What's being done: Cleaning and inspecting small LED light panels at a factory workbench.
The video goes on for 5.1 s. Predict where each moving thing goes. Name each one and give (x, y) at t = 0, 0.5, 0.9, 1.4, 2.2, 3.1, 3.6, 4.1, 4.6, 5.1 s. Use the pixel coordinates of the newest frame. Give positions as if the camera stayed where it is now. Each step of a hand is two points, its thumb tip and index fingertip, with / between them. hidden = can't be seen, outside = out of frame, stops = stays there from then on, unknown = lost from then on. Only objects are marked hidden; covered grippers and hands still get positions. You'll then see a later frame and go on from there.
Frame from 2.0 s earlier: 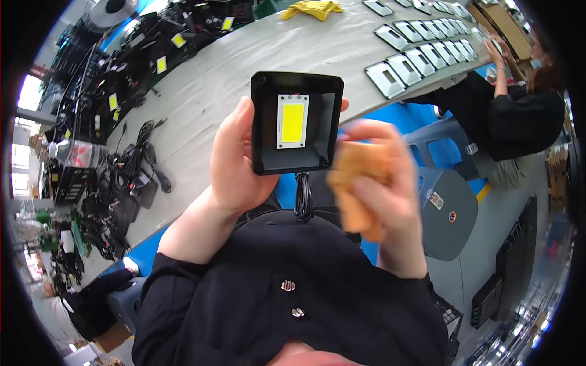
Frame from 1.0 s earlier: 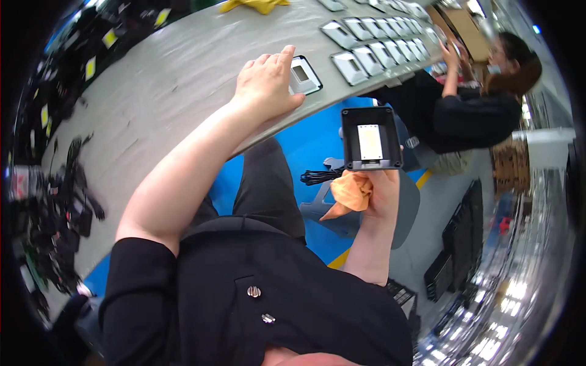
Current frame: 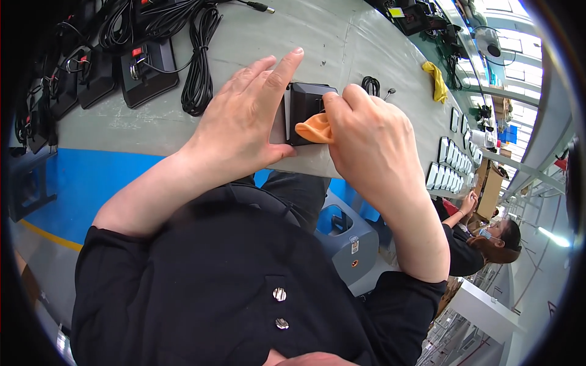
orange cleaning cloth: (315, 129) (309, 127) (333, 127) (375, 141) (358, 152) (358, 152) (437, 235) (439, 259) (414, 236) (412, 274)
black LED light housing with cable: (307, 110) (302, 105) (327, 136) (275, 56) (240, 50) stops
black LED light housing with cable: hidden hidden hidden hidden hidden hidden (537, 137) (451, 239) (447, 226) (444, 228)
left hand: (285, 142)/(303, 53) (286, 139)/(305, 54) (322, 137)/(315, 99) (262, 72)/(261, 27) unknown
right hand: (345, 130)/(345, 123) (339, 124)/(339, 117) (346, 128)/(341, 116) (379, 129)/(395, 95) (370, 134)/(372, 131) (371, 135)/(374, 133) (466, 231)/(476, 214) (436, 247)/(461, 255) (414, 225)/(431, 222) (408, 264)/(439, 262)

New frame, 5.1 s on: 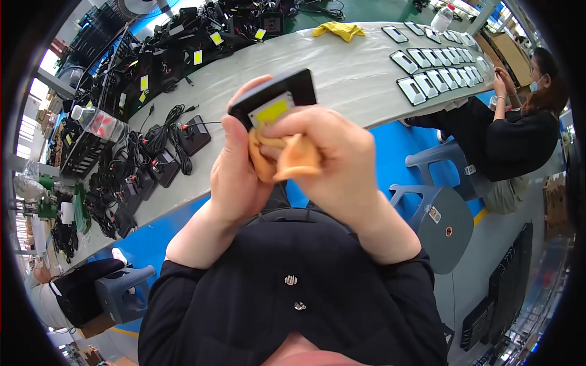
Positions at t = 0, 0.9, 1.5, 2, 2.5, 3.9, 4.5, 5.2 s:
orange cleaning cloth: (286, 156) (368, 189) (416, 186) (392, 167) (355, 133) (347, 133) (330, 134) (336, 134)
black LED light housing with cable: (273, 108) (356, 138) (441, 151) (381, 129) (310, 118) (316, 122) (294, 121) (309, 118)
silver reflector cover with black rim: (411, 91) (411, 91) (409, 90) (298, 114) (284, 117) (289, 121) hidden hidden
left hand: (216, 113)/(268, 79) (317, 93)/(358, 117) (411, 104)/(401, 68) (293, 134)/(282, 92) (290, 142)/(264, 93) (290, 142)/(268, 94) (287, 149)/(266, 90) (301, 141)/(296, 114)
right hand: (271, 152)/(284, 127) (361, 153)/(355, 121) (433, 160)/(430, 148) (384, 141)/(379, 128) (315, 104)/(339, 118) (335, 118)/(332, 109) (320, 117)/(311, 110) (330, 113)/(333, 104)

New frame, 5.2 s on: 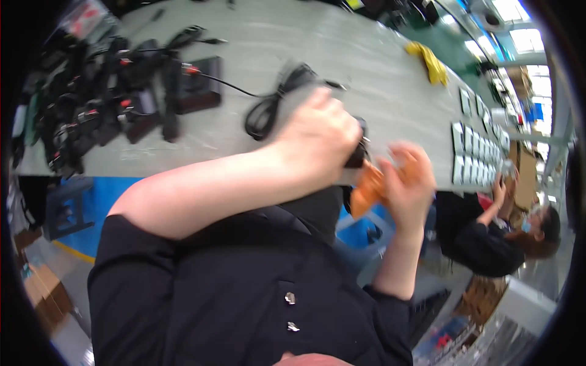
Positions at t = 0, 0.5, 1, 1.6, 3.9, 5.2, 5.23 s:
orange cleaning cloth: (374, 185) (345, 205) (440, 162) (343, 86) (402, 271) (394, 229) (385, 239)
black LED light housing with cable: (355, 144) (389, 137) (343, 70) (250, 36) stops
black LED light housing with cable: hidden hidden hidden hidden (428, 39) (424, 177) (422, 181)
black LED light housing with cable: hidden hidden hidden hidden (427, 84) (395, 76) (395, 76)
left hand: (329, 160)/(344, 129) (370, 142)/(386, 125) (324, 83)/(344, 55) (173, 34)/(176, 28) unknown
right hand: (383, 157)/(393, 151) (361, 187)/(353, 175) (435, 107)/(441, 98) (334, 59)/(328, 15) (417, 263)/(422, 254) (407, 200)/(409, 197) (402, 205)/(405, 203)

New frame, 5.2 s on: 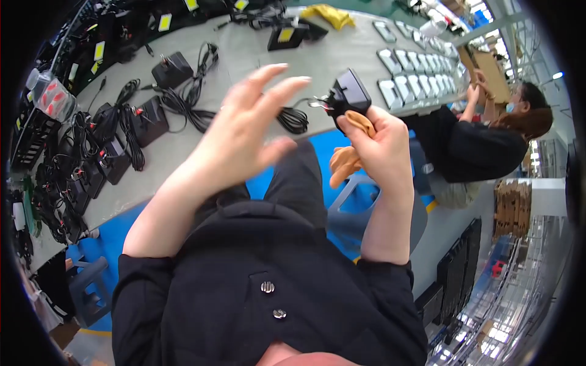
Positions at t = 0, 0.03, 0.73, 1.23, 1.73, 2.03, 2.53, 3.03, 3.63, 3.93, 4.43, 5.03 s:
orange cleaning cloth: (350, 154) (343, 165) (332, 162) (352, 156) (351, 169) (344, 169) (384, 159) (304, 184) (302, 196) (306, 184) (333, 183) (345, 189)
black LED light housing with cable: (348, 96) (344, 98) (311, 144) (273, 133) (281, 185) (246, 148) (291, 126) (292, 143) (295, 148) (300, 139) (325, 138) (325, 143)
left hand: (282, 137)/(304, 79) (291, 150)/(314, 85) (309, 204)/(320, 108) (264, 192)/(265, 102) (224, 219)/(291, 152) (152, 131)/(235, 105) (265, 160)/(287, 103) (285, 204)/(289, 102) (282, 211)/(294, 111) (284, 202)/(295, 101) (306, 205)/(323, 106) (315, 215)/(323, 105)
right hand: (343, 122)/(347, 121) (337, 127)/(343, 125) (320, 150)/(342, 121) (378, 160)/(394, 154) (366, 171)/(360, 140) (349, 184)/(335, 161) (391, 157)/(376, 130) (306, 172)/(311, 158) (311, 208)/(317, 187) (313, 207)/(317, 176) (322, 186)/(340, 163) (322, 189)/(355, 170)

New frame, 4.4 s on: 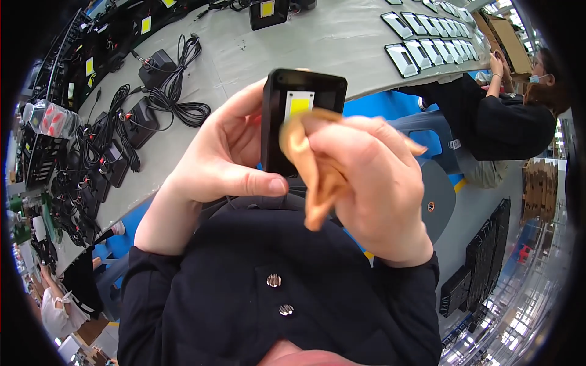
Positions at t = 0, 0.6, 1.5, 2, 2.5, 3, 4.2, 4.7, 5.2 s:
orange cleaning cloth: (313, 169) (326, 177) (291, 198) (438, 194) (349, 185) (421, 158) (332, 100) (322, 89) (317, 86)
black LED light housing with cable: (302, 114) (302, 122) (285, 114) (294, 115) (388, 147) (431, 123) (279, 87) (268, 84) (269, 85)
silver reflector cover with black rim: (401, 59) (401, 59) (401, 59) (401, 59) (401, 59) (401, 59) (265, 85) hidden hidden
left hand: (283, 198)/(300, 77) (295, 210)/(297, 75) (288, 200)/(282, 68) (258, 193)/(282, 73) (373, 204)/(376, 101) (400, 85)/(388, 27) (275, 115)/(236, 54) (278, 111)/(236, 53) (281, 104)/(264, 68)
right hand: (304, 174)/(317, 144) (301, 178)/(333, 153) (283, 190)/(299, 168) (441, 200)/(433, 169) (340, 188)/(338, 142) (427, 149)/(425, 146) (286, 67)/(312, 85) (280, 62)/(301, 68) (268, 59)/(295, 72)

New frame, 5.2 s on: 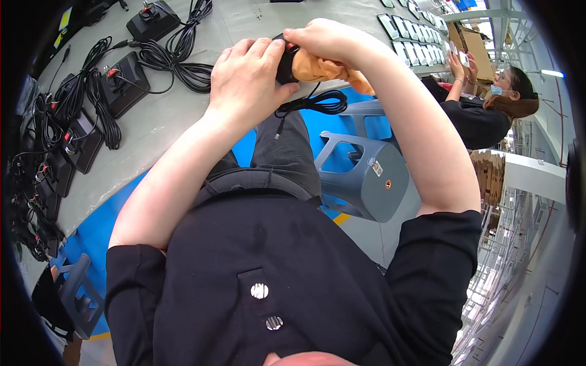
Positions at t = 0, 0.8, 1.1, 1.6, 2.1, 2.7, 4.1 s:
orange cleaning cloth: (325, 70) (327, 108) (299, 149) (352, 83) outside (286, 18) (377, 133)
black LED light housing with cable: (287, 60) (284, 55) (300, 67) (237, 7) (79, 43) (81, 52) (81, 52)
left hand: (287, 81)/(281, 43) (273, 76)/(271, 41) (290, 86)/(291, 52) (229, 41)/(215, 0) (95, 49)/(71, 41) unknown
right hand: (285, 35)/(303, 52) (324, 86)/(325, 68) (283, 127)/(285, 108) (341, 59)/(350, 55) outside outside (383, 115)/(377, 104)

